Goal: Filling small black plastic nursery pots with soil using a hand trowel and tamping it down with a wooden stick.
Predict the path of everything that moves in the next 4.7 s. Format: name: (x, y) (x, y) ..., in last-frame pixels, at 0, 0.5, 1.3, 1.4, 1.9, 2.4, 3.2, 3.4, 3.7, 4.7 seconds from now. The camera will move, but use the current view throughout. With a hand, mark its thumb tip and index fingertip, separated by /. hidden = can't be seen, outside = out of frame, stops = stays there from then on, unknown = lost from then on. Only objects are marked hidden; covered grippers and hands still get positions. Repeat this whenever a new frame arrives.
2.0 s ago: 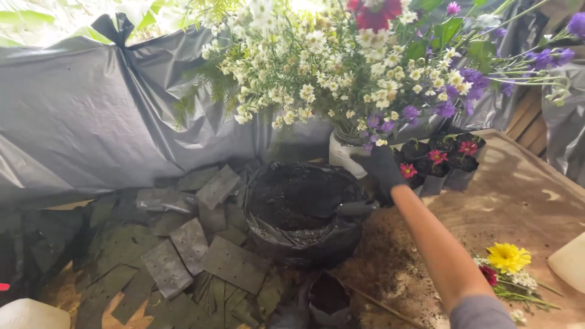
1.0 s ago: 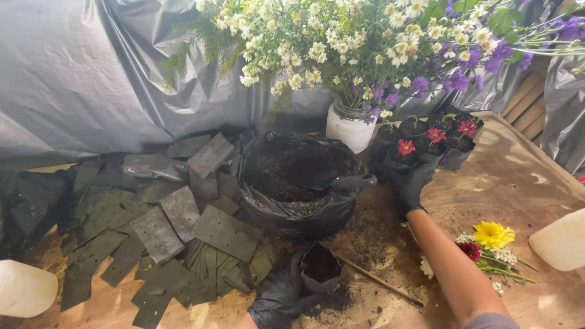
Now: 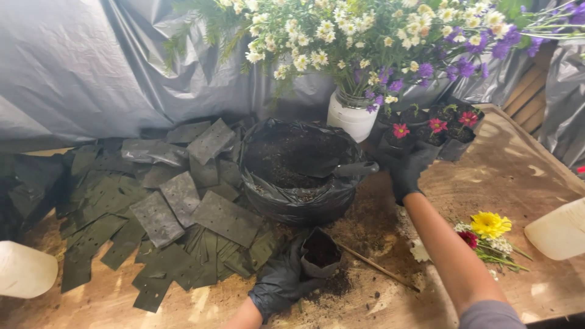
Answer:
black hand trowel: (334, 169) (334, 169) (336, 156) (337, 159) (349, 160) (380, 177) (391, 195) (343, 163) (337, 171) (337, 171)
wooden stick: (378, 267) (378, 267) (378, 267) (378, 267) (378, 267) (378, 267) (378, 267) (378, 267) (378, 267) (337, 230)
right hand: (383, 151)/(402, 142) (352, 204)/(368, 176) (343, 146)/(350, 154) (347, 148)/(343, 153) (369, 147)/(362, 153) (401, 164)/(406, 162) (401, 188)/(404, 177) (354, 162)/(352, 156) (360, 221)/(372, 225) (336, 238)/(330, 235)

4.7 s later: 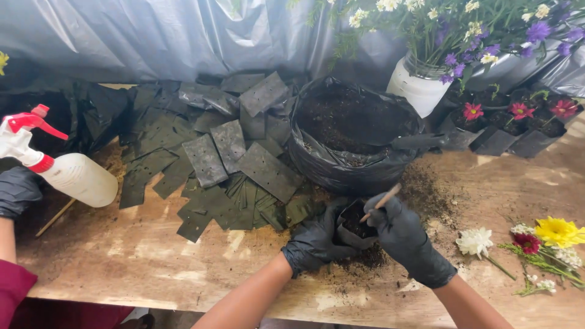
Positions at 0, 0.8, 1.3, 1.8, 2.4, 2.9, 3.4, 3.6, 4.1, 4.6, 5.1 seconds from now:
wooden stick: (380, 203) (385, 208) (379, 208) (401, 206) (391, 196) (399, 206) (404, 204) (391, 200) (390, 198) (395, 206) (400, 209)
left hand: (357, 251)/(347, 200) (357, 252)/(353, 203) (357, 253)/(350, 201) (355, 253)/(350, 203) (357, 252)/(352, 202) (357, 255)/(346, 198) (354, 240)/(353, 217) (354, 236)/(352, 226) (356, 243)/(342, 221) (358, 256)/(353, 203) (361, 253)/(353, 196)
right hand: (377, 211)/(370, 207) (381, 209)/(370, 209) (374, 212)/(368, 211) (388, 217)/(379, 214) (393, 196)/(382, 198) (381, 209)/(373, 206) (392, 208)/(385, 205) (385, 208)/(382, 200) (382, 204)/(379, 196) (382, 208)/(375, 205) (388, 213)/(380, 209)

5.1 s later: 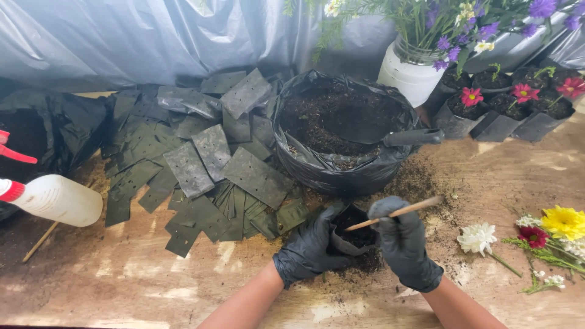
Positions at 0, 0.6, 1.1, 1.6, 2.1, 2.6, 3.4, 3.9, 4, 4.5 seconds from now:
wooden stick: (393, 214) (391, 211) (397, 203) (395, 209) (382, 209) (380, 212) (380, 205) (375, 209) (380, 208) (398, 207)
left hand: (355, 260)/(344, 200) (354, 261)/(347, 199) (352, 257)/(345, 213) (340, 248)/(347, 239) (343, 248)/(342, 240) (332, 247)/(346, 237) (352, 260)/(342, 207) (352, 261)/(346, 206) (353, 259)/(345, 203) (351, 255)/(346, 215)
right hand: (382, 218)/(373, 213) (374, 213)/(369, 207) (385, 208)/(380, 200) (381, 216)/(373, 212) (378, 211)/(369, 212) (370, 214)/(366, 208) (372, 212)/(369, 205) (370, 215)/(362, 214) (372, 213)/(364, 213) (385, 210)/(379, 212)

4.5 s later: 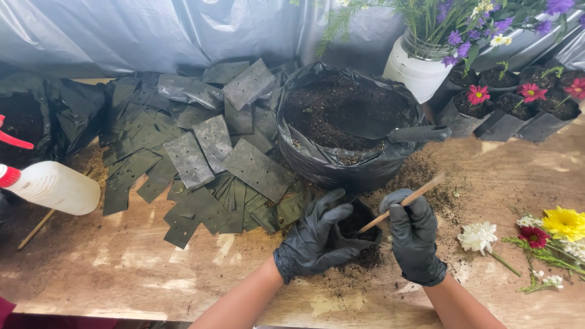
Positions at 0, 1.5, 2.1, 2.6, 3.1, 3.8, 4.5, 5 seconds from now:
black hand trowel: (389, 133) (389, 133) (389, 133) (394, 114) (394, 108) (399, 124) (454, 182) (447, 216)
wooden stick: (401, 204) (389, 219) (402, 224) (415, 230) stops
left hand: (353, 251)/(350, 210) (355, 254)/(342, 201) (357, 258)/(344, 202) (355, 256)/(349, 197) (356, 260)/(348, 200) (354, 255)/(346, 193) (352, 255)/(340, 194) (352, 255)/(340, 195)
right hand: (388, 206)/(382, 208) (374, 214)/(367, 211) (412, 233)/(404, 219) (409, 106)/(422, 103) (407, 92)/(409, 99) (424, 118)/(425, 117) (496, 169)/(501, 163) (479, 226)/(488, 213)

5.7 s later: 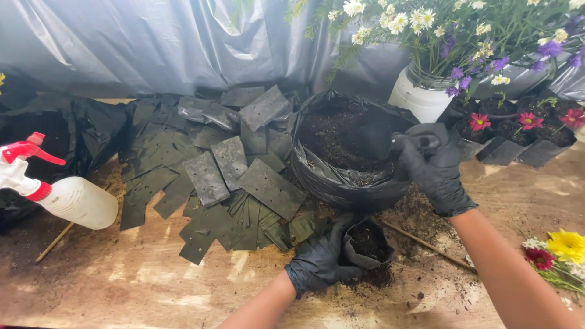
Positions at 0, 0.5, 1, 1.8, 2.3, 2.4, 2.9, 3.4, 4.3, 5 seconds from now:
black hand trowel: (395, 143) (399, 148) (421, 153) (455, 233) (393, 154) stops
wooden stick: (431, 248) (431, 248) (431, 248) (431, 248) (431, 248) (431, 248) (442, 230) (398, 227) (398, 235) (420, 237)
right hand: (402, 142)/(408, 135) (420, 142)/(422, 144) (456, 148)/(466, 145) (483, 226)/(490, 223) (413, 179)/(414, 169) (408, 208)/(418, 204) (457, 234)/(467, 227) (402, 220)/(402, 221) (399, 246)/(390, 235) (424, 236)/(415, 232)

